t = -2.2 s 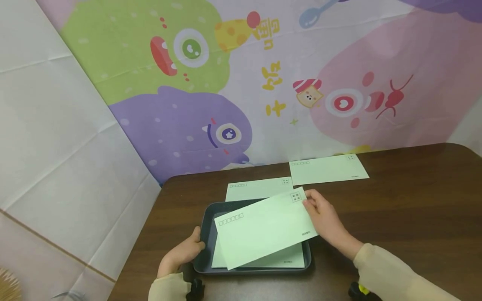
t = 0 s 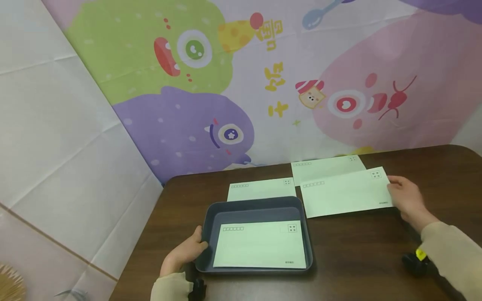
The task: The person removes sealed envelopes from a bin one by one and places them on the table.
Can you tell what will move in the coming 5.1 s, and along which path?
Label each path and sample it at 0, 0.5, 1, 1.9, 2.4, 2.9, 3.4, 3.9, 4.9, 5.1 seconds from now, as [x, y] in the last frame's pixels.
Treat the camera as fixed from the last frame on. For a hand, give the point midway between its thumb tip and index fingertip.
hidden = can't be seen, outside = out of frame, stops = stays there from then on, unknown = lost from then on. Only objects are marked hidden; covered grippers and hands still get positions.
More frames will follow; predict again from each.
right hand: [379, 179] [372, 182] [370, 183] [367, 185] [368, 189] [368, 191] [360, 180] [331, 188] [294, 220] [292, 223]

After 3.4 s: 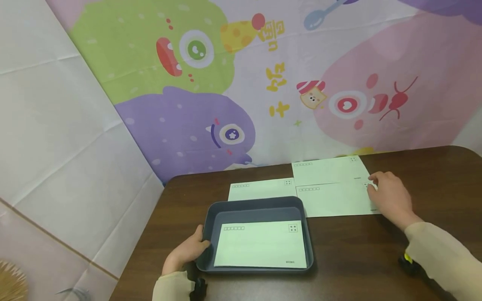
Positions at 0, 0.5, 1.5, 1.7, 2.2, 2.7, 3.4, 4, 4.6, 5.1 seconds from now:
right hand: [360, 181] [332, 189] [294, 220] [293, 223] [290, 224] [285, 230] [286, 231] [286, 223] [284, 219] [287, 228]

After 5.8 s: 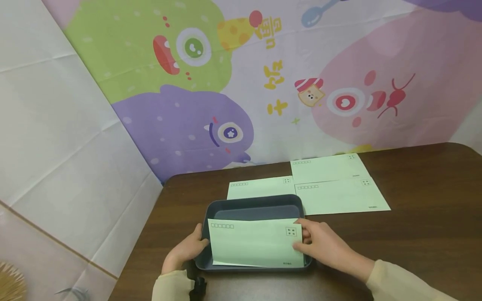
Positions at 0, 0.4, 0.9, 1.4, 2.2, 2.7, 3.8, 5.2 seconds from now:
pale green envelope: [257, 242] [256, 245] [256, 241] [263, 228] [289, 238] [308, 239] [357, 231] [361, 240]
right hand: [286, 233] [286, 239] [287, 231] [295, 217] [322, 208] [340, 210] [394, 212] [392, 218]

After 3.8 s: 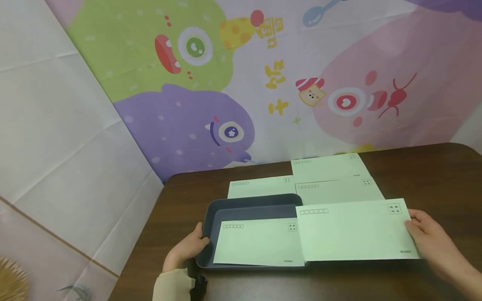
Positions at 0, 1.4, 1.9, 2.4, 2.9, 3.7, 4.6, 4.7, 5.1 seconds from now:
pale green envelope: [357, 231] [361, 240] [361, 238] stops
right hand: [394, 212] [392, 217] [391, 215] [391, 215] [389, 220] [373, 220] [307, 217] [302, 218] [288, 222]

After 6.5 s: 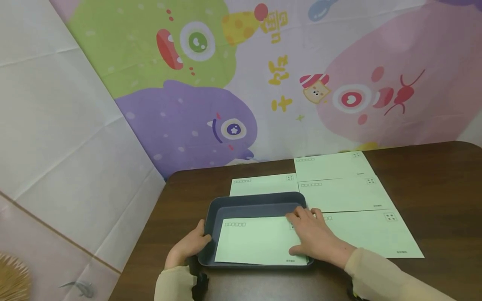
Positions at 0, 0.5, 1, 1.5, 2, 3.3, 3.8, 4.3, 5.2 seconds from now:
pale green envelope: [261, 240] [260, 238] [257, 241] [255, 245] [254, 247] [281, 232] [318, 230] [344, 240] [372, 276]
right hand: [283, 230] [283, 218] [280, 221] [283, 230] [285, 238] [321, 215] [356, 209] [375, 214] [403, 243]

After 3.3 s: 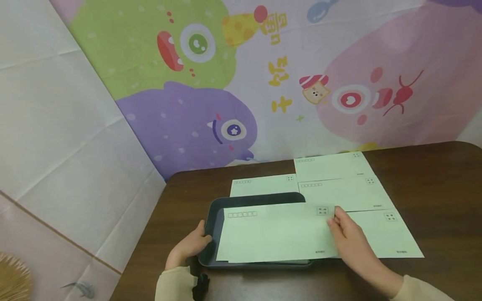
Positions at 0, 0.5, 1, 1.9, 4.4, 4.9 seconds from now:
pale green envelope: [281, 232] [319, 230] [344, 240] [372, 276] hidden hidden
right hand: [321, 215] [355, 209] [375, 214] [403, 243] unknown

